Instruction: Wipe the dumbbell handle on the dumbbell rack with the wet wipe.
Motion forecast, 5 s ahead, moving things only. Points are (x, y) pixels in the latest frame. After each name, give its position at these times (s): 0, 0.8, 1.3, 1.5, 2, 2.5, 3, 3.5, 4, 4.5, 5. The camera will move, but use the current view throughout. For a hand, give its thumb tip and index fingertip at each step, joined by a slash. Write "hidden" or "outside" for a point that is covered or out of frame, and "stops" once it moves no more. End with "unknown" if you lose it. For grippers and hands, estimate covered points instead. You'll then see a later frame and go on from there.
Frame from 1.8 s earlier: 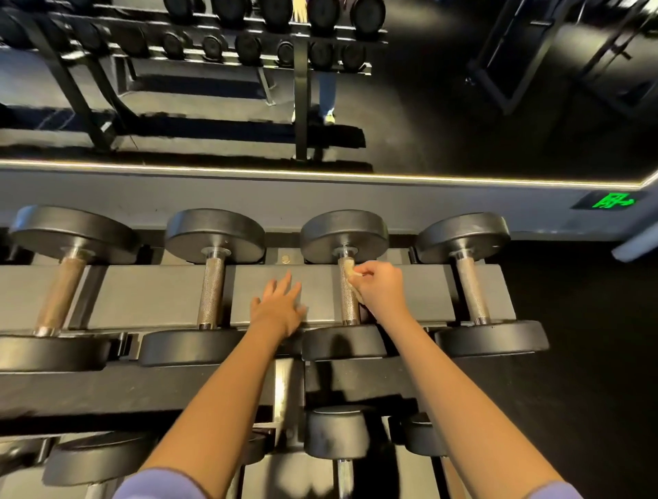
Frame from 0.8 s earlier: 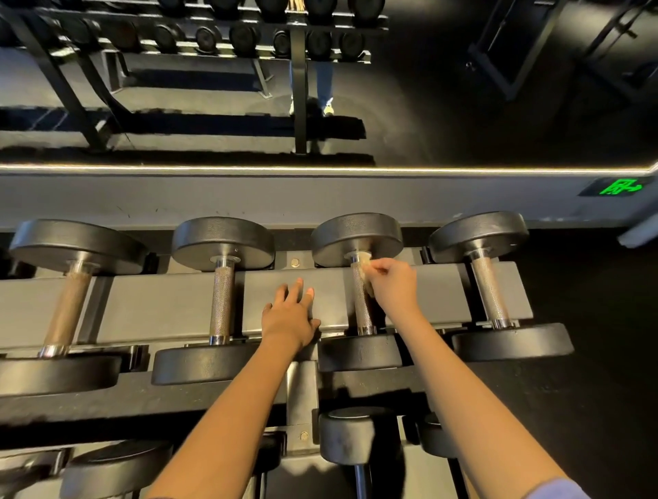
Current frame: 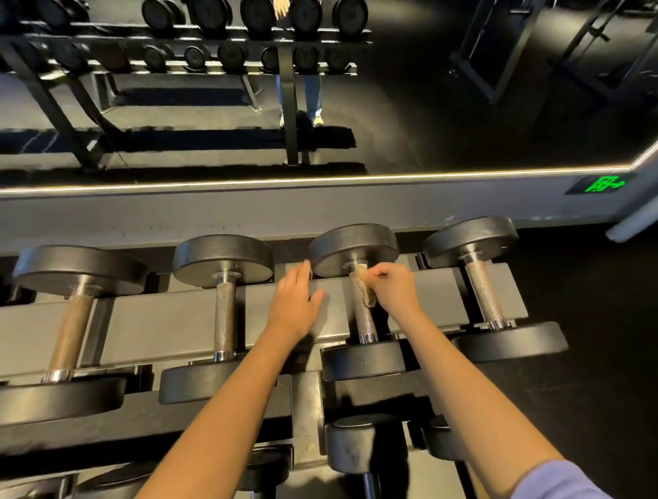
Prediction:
crumpled wet wipe: (364, 285) (367, 307) (366, 301) (359, 275) (351, 271) (357, 282) (364, 289) (357, 278) (359, 282) (358, 278) (363, 312)
left hand: (321, 286)/(306, 257) (327, 254)/(322, 229) (328, 255)/(321, 228) (327, 253)/(321, 228) (327, 254)/(321, 229) (330, 283)/(330, 259) (364, 291)/(362, 278) (352, 277)/(356, 279) (355, 284)/(362, 292) (353, 281)/(358, 291) (363, 312)/(359, 317)
right hand: (367, 279)/(363, 287) (372, 308)/(372, 310) (371, 300)/(369, 302) (360, 270)/(361, 267) (355, 274)/(354, 277) (365, 284)/(363, 285) (389, 298)/(388, 288) (392, 295)/(385, 298) (393, 297)/(383, 308) (388, 302)/(382, 302) (398, 301)/(389, 311)

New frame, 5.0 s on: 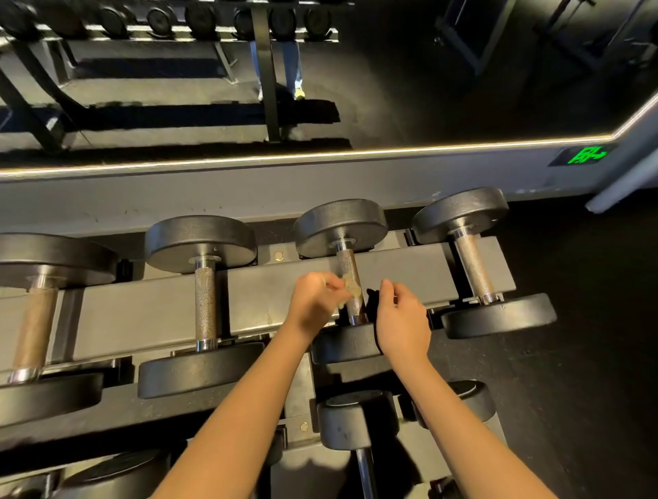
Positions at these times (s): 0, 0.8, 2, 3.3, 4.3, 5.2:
crumpled wet wipe: (352, 291) (352, 307) (345, 258) (362, 306) (490, 277) (480, 275)
left hand: (352, 292)/(348, 297) (357, 303)/(350, 305) (327, 251)/(325, 218) (327, 258)/(323, 221) (419, 286)/(400, 270) (441, 271)/(430, 233)
right hand: (388, 279)/(379, 290) (380, 285)/(370, 290) (349, 257)/(349, 253) (364, 311)/(365, 306) (496, 273)/(498, 278) (488, 271)/(485, 269)

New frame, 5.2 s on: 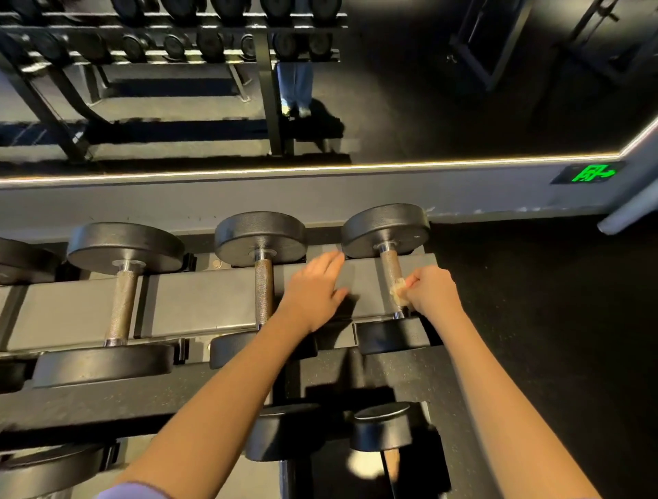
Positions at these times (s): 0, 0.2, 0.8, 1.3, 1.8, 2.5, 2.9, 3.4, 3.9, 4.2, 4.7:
crumpled wet wipe: (399, 291) (397, 282) (395, 266) (391, 254) (393, 254) (396, 269) (395, 273) (400, 290) (401, 300) (401, 305) (398, 279)
left hand: (348, 285)/(342, 247) (375, 247)/(368, 208) (370, 240)/(368, 206) (373, 245)/(364, 216) (369, 244)/(363, 223) (366, 245)/(361, 224) (367, 246)/(361, 224) (365, 246)/(361, 223) (367, 249)/(361, 224) (368, 251)/(361, 224) (393, 287)/(394, 265)
right hand: (406, 288)/(404, 286) (406, 278)/(403, 279) (401, 259)/(399, 260) (396, 249)/(392, 250) (398, 247)/(393, 251) (402, 262)/(396, 268) (398, 266)/(399, 273) (396, 283)/(402, 287) (403, 295)/(410, 303) (403, 305)/(409, 307) (402, 275)/(400, 271)

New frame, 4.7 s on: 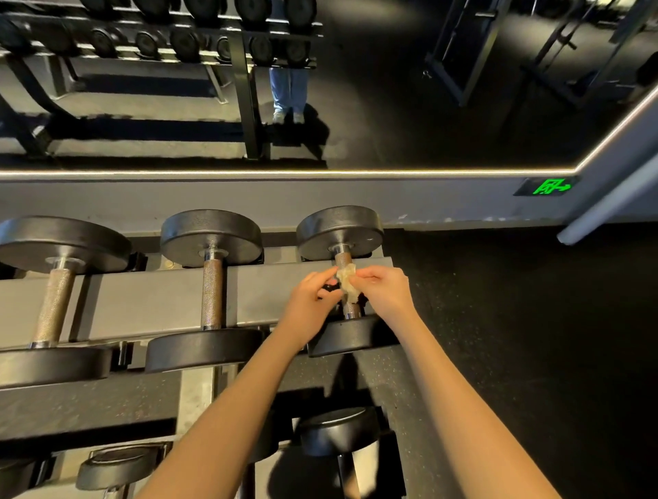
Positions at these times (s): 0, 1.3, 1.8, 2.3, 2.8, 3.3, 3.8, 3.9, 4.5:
crumpled wet wipe: (347, 281) (346, 269) (342, 263) (340, 258) (344, 270) (342, 293) (343, 289) (342, 282) (343, 269)
left hand: (340, 289)/(343, 266) (340, 270)/(346, 266) (343, 269)/(345, 266) (342, 261)/(332, 250) (346, 273)/(345, 272) (344, 291)/(339, 290) (343, 284)/(339, 288) (343, 278)/(339, 280) (341, 265)/(340, 267)
right hand: (350, 277)/(350, 273) (379, 281)/(375, 307) (376, 284)/(370, 308) (378, 290)/(367, 303) (382, 290)/(368, 299) (379, 289)/(373, 297) (379, 293)/(374, 309) stops

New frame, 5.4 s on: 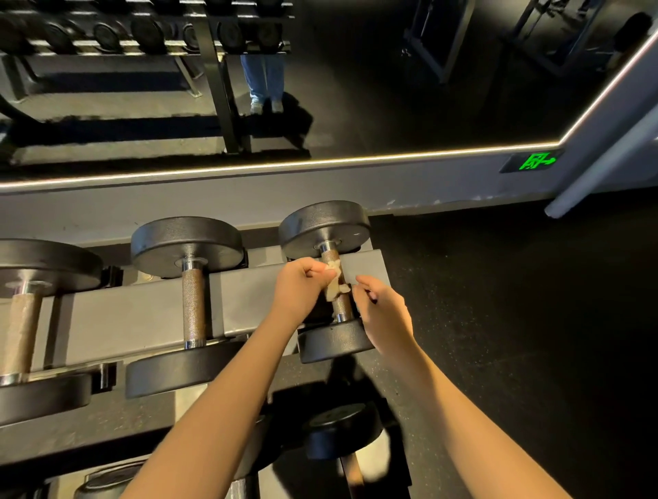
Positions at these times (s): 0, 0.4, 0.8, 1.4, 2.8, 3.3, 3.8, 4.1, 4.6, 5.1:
crumpled wet wipe: (335, 282) (339, 275) (332, 270) (334, 263) (341, 299) (340, 296) (337, 269) (341, 303) (380, 368) (383, 487)
left hand: (333, 272)/(330, 275) (335, 264)/(349, 265) (300, 235)/(298, 216) (298, 236)/(299, 220) (297, 242)/(296, 216) (299, 243)/(296, 216) (303, 247)/(296, 217) (305, 254)/(296, 230) (287, 376)/(294, 364) (335, 458)/(326, 420)
right hand: (358, 285)/(356, 276) (341, 270)/(340, 259) (334, 268)/(334, 273) (337, 259)/(342, 273) (334, 293)/(339, 295) (333, 291)/(339, 295) (336, 264)/(337, 269) (340, 295)/(347, 300) (383, 365)/(381, 359) (379, 485)/(381, 481)

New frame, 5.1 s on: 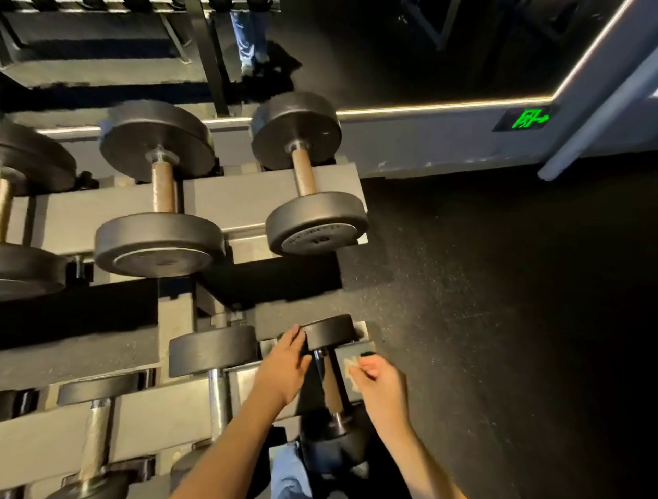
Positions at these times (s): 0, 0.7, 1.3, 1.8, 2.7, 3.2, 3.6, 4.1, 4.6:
crumpled wet wipe: (352, 369) (331, 360) (329, 358) (329, 366) (337, 394) (325, 358) (323, 358) (325, 374) (331, 409)
left hand: (308, 350)/(301, 322) (305, 359)/(304, 332) (304, 359)/(302, 330) (304, 362)/(302, 333) (301, 370)/(300, 342) (299, 374)/(300, 343) (305, 376)/(299, 342) (307, 379)/(298, 345) (324, 406)/(328, 391)
right hand: (348, 369)/(349, 364) (335, 358)/(331, 369) (335, 358)/(332, 368) (335, 366)/(333, 373) (340, 388)/(339, 391) (329, 357)/(328, 356) (326, 355)/(325, 354) (327, 370)/(330, 374) (331, 401)/(329, 397)

